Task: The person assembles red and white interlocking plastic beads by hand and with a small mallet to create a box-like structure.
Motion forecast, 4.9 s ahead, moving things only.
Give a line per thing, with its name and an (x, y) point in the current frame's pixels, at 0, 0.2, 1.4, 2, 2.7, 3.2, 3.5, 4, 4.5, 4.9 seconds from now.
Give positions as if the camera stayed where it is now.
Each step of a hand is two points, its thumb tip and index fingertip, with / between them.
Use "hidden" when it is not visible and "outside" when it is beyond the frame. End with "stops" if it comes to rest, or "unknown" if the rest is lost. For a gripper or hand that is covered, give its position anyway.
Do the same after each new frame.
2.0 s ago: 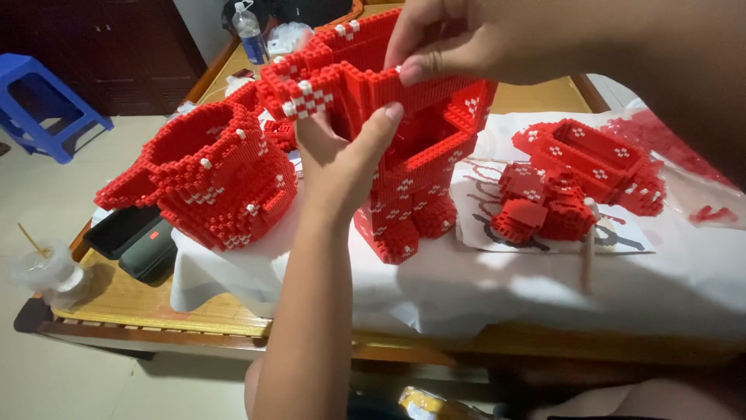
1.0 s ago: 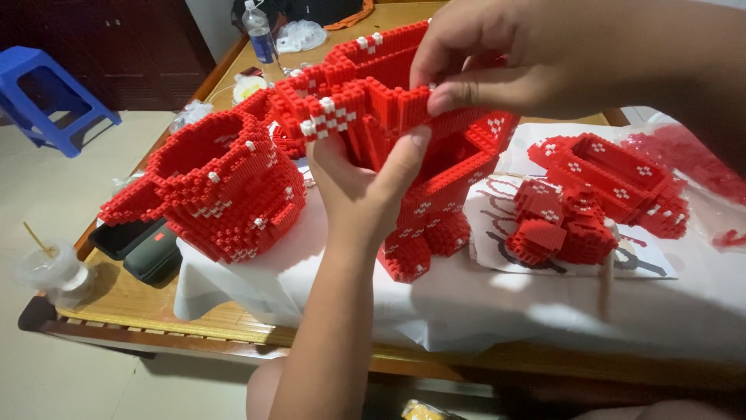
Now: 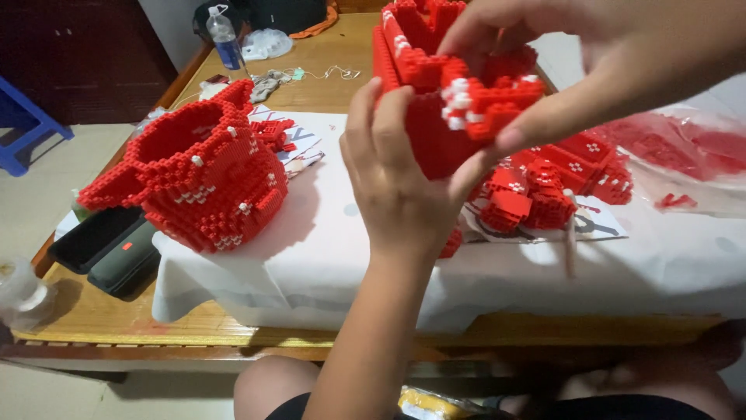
red and white bead box-shaped body with legs: (445, 123) (450, 127) (461, 125) (482, 131) (474, 120) (474, 122) (479, 120) (476, 116) (481, 105) (484, 103)
left hand: (497, 144)/(403, 95) (501, 139)/(452, 92) (513, 131)/(444, 112) (484, 143)/(462, 42) (524, 132)/(436, 92) (494, 112)/(461, 97) (492, 119)/(453, 98) (495, 102)/(470, 99) (499, 35)/(486, 89) (508, 28)/(492, 81)
right hand: (506, 146)/(450, 71) (551, 141)/(472, 69) (559, 148)/(474, 65) (541, 145)/(524, 63) (632, 212)/(645, 174) (616, 284)/(611, 265) (627, 274)/(623, 260) (639, 308)/(637, 292) (644, 306)/(643, 290) (639, 304)/(637, 291)

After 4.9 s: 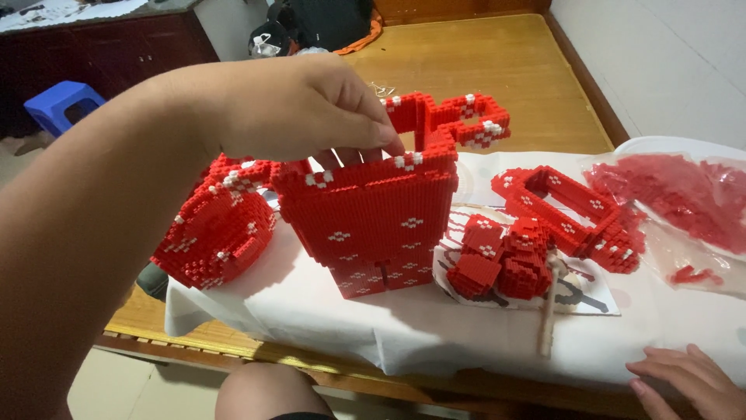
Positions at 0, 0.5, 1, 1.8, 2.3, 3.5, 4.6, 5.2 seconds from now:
red and white bead box-shaped body with legs: (373, 204) (369, 203) (370, 203) (371, 203) (374, 201) (367, 205) (353, 202) (359, 213)
left hand: (393, 137)/(385, 181) (386, 190)/(369, 187) (386, 191)/(375, 186) (389, 188)/(380, 181) (390, 187)/(386, 185) (361, 199)/(339, 193) (351, 195)/(323, 201) (370, 191)/(343, 200)
right hand: (634, 381)/(633, 366) (639, 383)/(636, 363) (636, 380)/(634, 364) (632, 381)/(630, 366) (629, 360)/(633, 344) (448, 169)/(451, 172) (431, 169)/(432, 171) (432, 157)/(441, 152)

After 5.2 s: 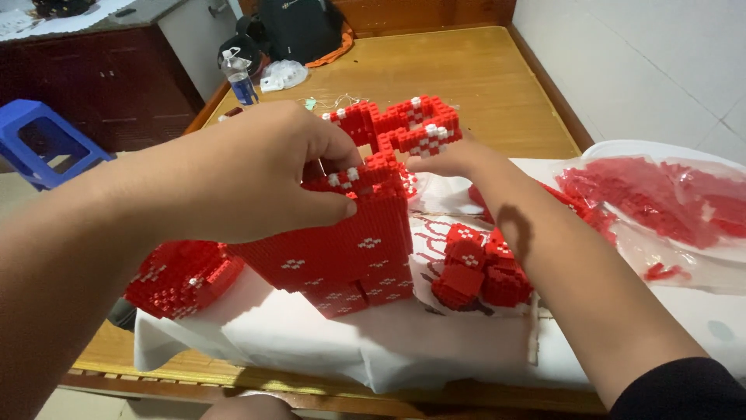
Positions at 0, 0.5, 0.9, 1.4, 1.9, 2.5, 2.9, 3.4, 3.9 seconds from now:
red and white bead box-shaped body with legs: (336, 228) (345, 227) (357, 228) (360, 233) stops
small red interlocking bead: hidden (438, 181) (503, 271) (605, 396) (607, 380) (494, 257) (447, 176) (432, 181) (430, 179)
left hand: (345, 204)/(318, 215) (356, 206)/(303, 196) (369, 208)/(324, 199) (374, 205)/(340, 206) (396, 198)/(355, 210) (406, 192)/(361, 190) (402, 194)/(377, 191) (399, 191)/(358, 187) (394, 191)/(363, 188)
right hand: (407, 166)/(417, 160) (444, 187)/(441, 181) (507, 283)/(507, 270) (605, 402)/(606, 395) (608, 389)/(610, 381) (489, 261)/(500, 248) (452, 177)/(454, 167) (436, 188)/(441, 181) (435, 185)/(439, 180)

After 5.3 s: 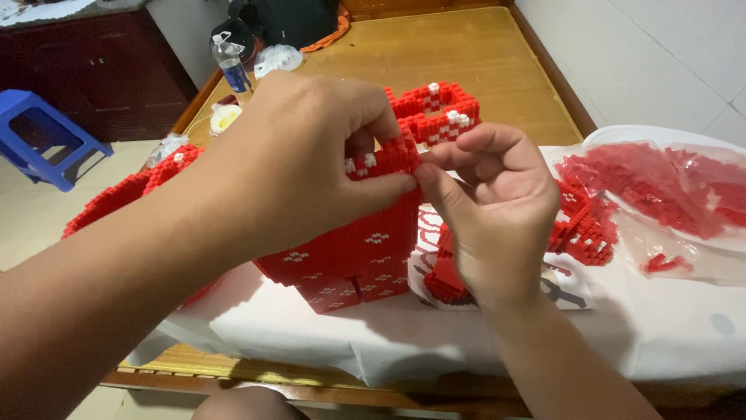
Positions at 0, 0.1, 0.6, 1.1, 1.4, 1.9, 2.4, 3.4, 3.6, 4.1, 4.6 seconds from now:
left hand: (405, 177)/(381, 159) (399, 174)/(381, 158) (383, 176)/(378, 153) (381, 175)/(377, 156) (378, 173)/(377, 155) (377, 176)/(378, 156) (386, 172)/(376, 151) (409, 169)/(363, 149) (372, 146)/(356, 163) (382, 147)/(359, 169) (411, 167)/(364, 157)
right hand: (422, 170)/(459, 145) (421, 167)/(455, 147) (423, 167)/(455, 155) (423, 171)/(464, 146) (421, 171)/(464, 142) (425, 173)/(486, 157) (428, 170)/(480, 178) (428, 169)/(474, 174) (426, 168)/(468, 164) (424, 169)/(464, 140) (427, 168)/(479, 165)

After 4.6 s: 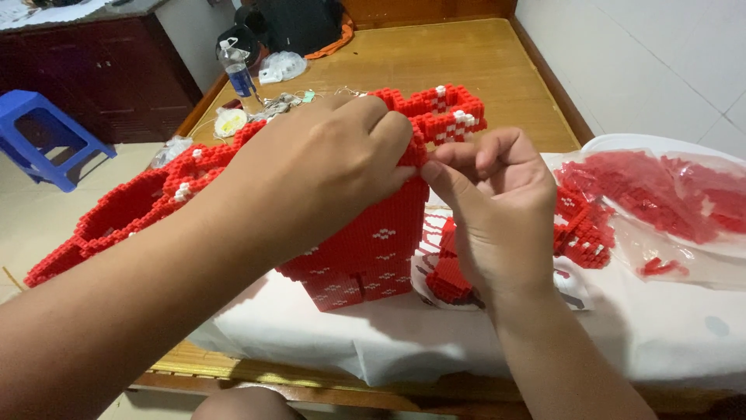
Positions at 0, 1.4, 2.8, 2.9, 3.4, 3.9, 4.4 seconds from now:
left hand: (415, 166)/(371, 156) (362, 132)/(364, 167) (359, 146)/(364, 182) (354, 144)/(363, 178) (354, 141)/(361, 178) (404, 168)/(370, 143) (400, 174)/(382, 153)
right hand: (430, 167)/(480, 165) (434, 167)/(487, 184) (429, 159)/(481, 167) (423, 157)/(481, 170) (426, 157)/(481, 172) (430, 164)/(484, 175) (430, 169)/(486, 185)

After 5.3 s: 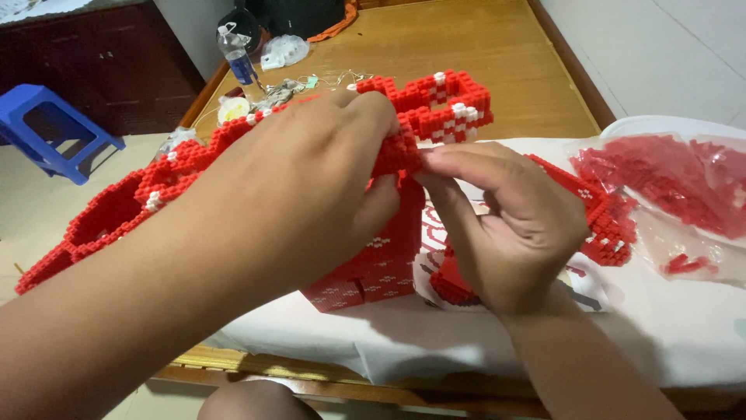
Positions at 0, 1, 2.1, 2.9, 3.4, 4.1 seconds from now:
red and white bead box-shaped body with legs: (379, 239) (344, 254) (343, 247) (353, 250) (381, 221) (354, 225)
left hand: (373, 178)/(354, 166) (358, 178)/(341, 175) (367, 164)/(356, 175) (376, 178)/(363, 184) (377, 226)/(364, 187) (363, 251)/(377, 120)
right hand: (420, 167)/(433, 160) (419, 138)/(422, 143) (418, 127)/(433, 155) (463, 153)/(409, 142) (479, 145)/(423, 170) (541, 198)/(557, 91)

